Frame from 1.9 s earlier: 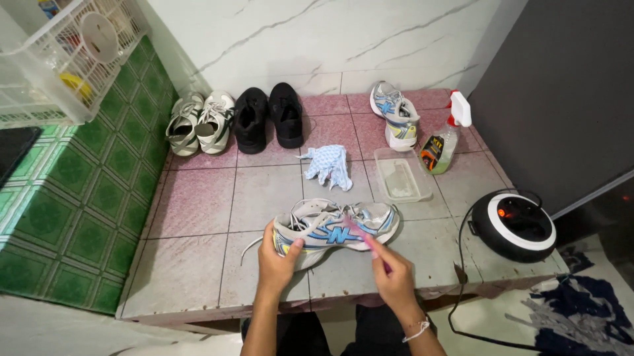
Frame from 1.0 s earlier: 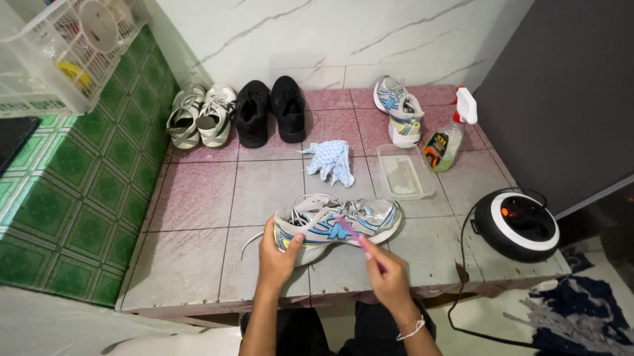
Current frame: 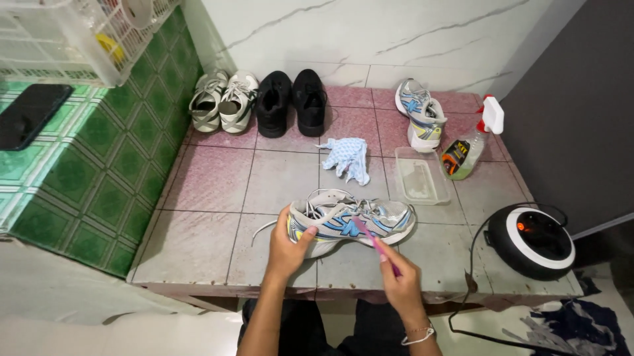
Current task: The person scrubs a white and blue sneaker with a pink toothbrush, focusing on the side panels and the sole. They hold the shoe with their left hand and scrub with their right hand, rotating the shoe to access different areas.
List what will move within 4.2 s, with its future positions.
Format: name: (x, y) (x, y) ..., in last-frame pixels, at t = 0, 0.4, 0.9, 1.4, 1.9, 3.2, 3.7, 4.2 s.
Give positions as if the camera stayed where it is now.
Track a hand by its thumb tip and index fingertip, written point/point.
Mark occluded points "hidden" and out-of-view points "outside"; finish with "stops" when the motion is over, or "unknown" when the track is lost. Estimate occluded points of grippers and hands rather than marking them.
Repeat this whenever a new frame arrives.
pink toothbrush: (375, 244) (372, 245) (396, 239) (405, 253) (402, 258) (413, 255) (439, 200) (410, 235)
right hand: (383, 257)/(381, 237) (385, 257)/(381, 238) (401, 264)/(397, 242) (409, 272)/(410, 250) (413, 274)/(408, 249) (415, 273)/(413, 252) (446, 218)/(445, 199) (415, 259)/(412, 234)

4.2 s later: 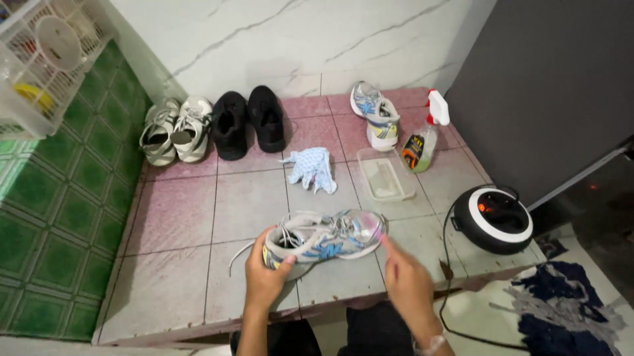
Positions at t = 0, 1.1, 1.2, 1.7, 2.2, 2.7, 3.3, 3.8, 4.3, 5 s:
white and blue sneaker: (324, 239) (328, 244) (329, 244) (333, 248) (335, 246) (338, 248) (334, 255) (335, 248) (333, 248) (334, 241)
pink toothbrush: (382, 238) (381, 243) (368, 253) (360, 265) (364, 266) (361, 270) (361, 269) (364, 263) stops
left hand: (292, 257)/(277, 230) (302, 279)/(282, 256) (301, 279)/(285, 258) (299, 287)/(285, 265) (294, 276)/(284, 248) (296, 272)/(285, 243) (296, 298)/(295, 292) (293, 267)/(292, 269) (295, 278)/(298, 274) (299, 263)/(305, 258)
right hand: (391, 261)/(384, 236) (384, 261)/(382, 240) (378, 265)/(374, 244) (373, 280)/(363, 257) (377, 284)/(370, 260) (373, 286)/(366, 263) (369, 283)/(362, 261) (372, 277)/(364, 254) stops

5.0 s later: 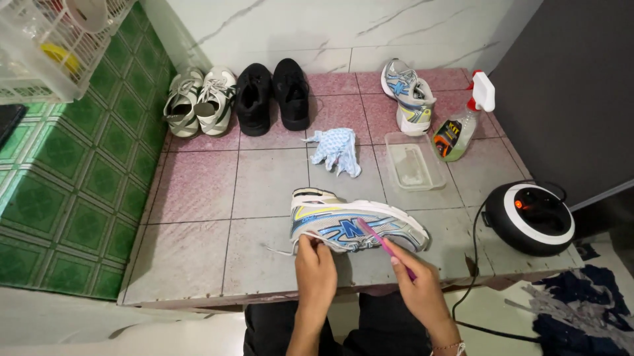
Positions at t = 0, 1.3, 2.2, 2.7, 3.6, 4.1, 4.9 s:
pink toothbrush: (384, 246) (432, 186) (375, 260) (392, 252) (393, 250) (394, 249) (377, 259)
left hand: (318, 244)/(324, 239) (305, 238)/(309, 211) (306, 233)/(314, 197) (310, 242)/(314, 199) (304, 226)/(301, 201) (320, 260)/(310, 214) (306, 239)/(304, 203)
right hand: (392, 261)/(386, 238) (442, 206)/(441, 183) (399, 285)/(393, 259) (400, 278)/(400, 254) (397, 278)/(395, 255) (397, 276)/(396, 251) (388, 283)/(383, 260)

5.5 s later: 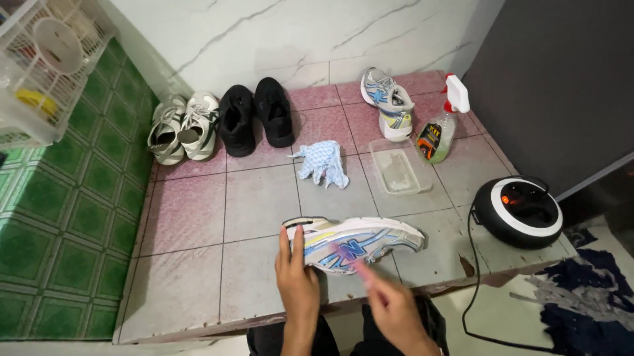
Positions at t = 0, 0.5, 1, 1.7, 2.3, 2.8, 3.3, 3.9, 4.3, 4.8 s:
pink toothbrush: (359, 266) (365, 261) (391, 256) (410, 250) (431, 195) (383, 259) (386, 260) (357, 279) (375, 269) (378, 265)
left hand: (302, 270)/(297, 227) (307, 268)/(297, 230) (309, 266)/(297, 231) (310, 263)/(299, 230) (309, 266)/(298, 231) (314, 270)/(291, 235) stops
right hand: (374, 283)/(366, 257) (374, 282)/(366, 256) (395, 281)/(388, 254) (419, 269)/(415, 247) (437, 216)/(432, 188) (390, 293)/(381, 261) (390, 291)/(383, 260) (376, 295)/(365, 263) (383, 293)/(375, 263) (383, 294)/(378, 265)

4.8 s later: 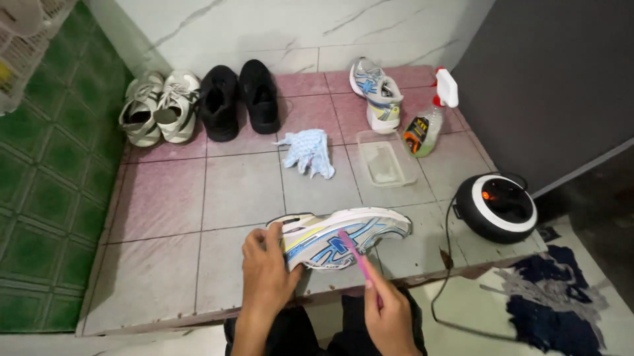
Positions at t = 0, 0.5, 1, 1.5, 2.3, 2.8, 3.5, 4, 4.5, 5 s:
pink toothbrush: (361, 261) (354, 260) (339, 276) (421, 202) (417, 256) (398, 255) (341, 272) (375, 261) (378, 260) (350, 260)
right hand: (365, 290)/(361, 261) (362, 289)/(356, 261) (354, 296)/(345, 268) (420, 229)/(417, 220) (414, 279)/(418, 257) (404, 276)/(408, 253) (353, 294)/(342, 268) (379, 288)/(376, 262) (378, 288)/(376, 259) (356, 285)/(349, 259)

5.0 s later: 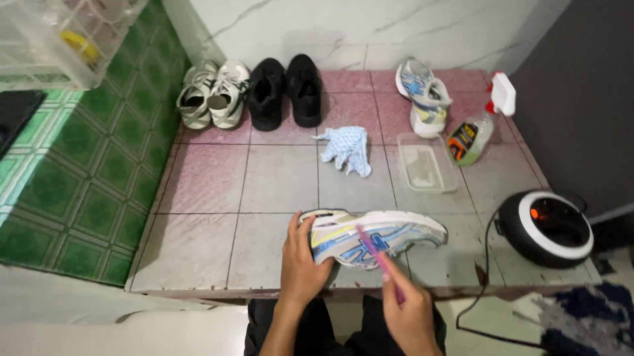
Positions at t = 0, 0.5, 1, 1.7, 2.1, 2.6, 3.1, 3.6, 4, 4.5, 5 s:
pink toothbrush: (378, 258) (346, 258) (445, 198) (469, 205) (409, 267) (418, 266) (406, 260) (389, 259) (377, 272) (427, 254) (452, 187)
right hand: (382, 283)/(377, 257) (367, 278)/(356, 249) (448, 217)/(447, 195) (465, 229)/(469, 203) (416, 292)/(415, 268) (416, 291)/(417, 267) (404, 291)/(402, 265) (394, 285)/(386, 259) (384, 288)/(379, 265) (429, 273)/(429, 253) (461, 205)/(455, 186)

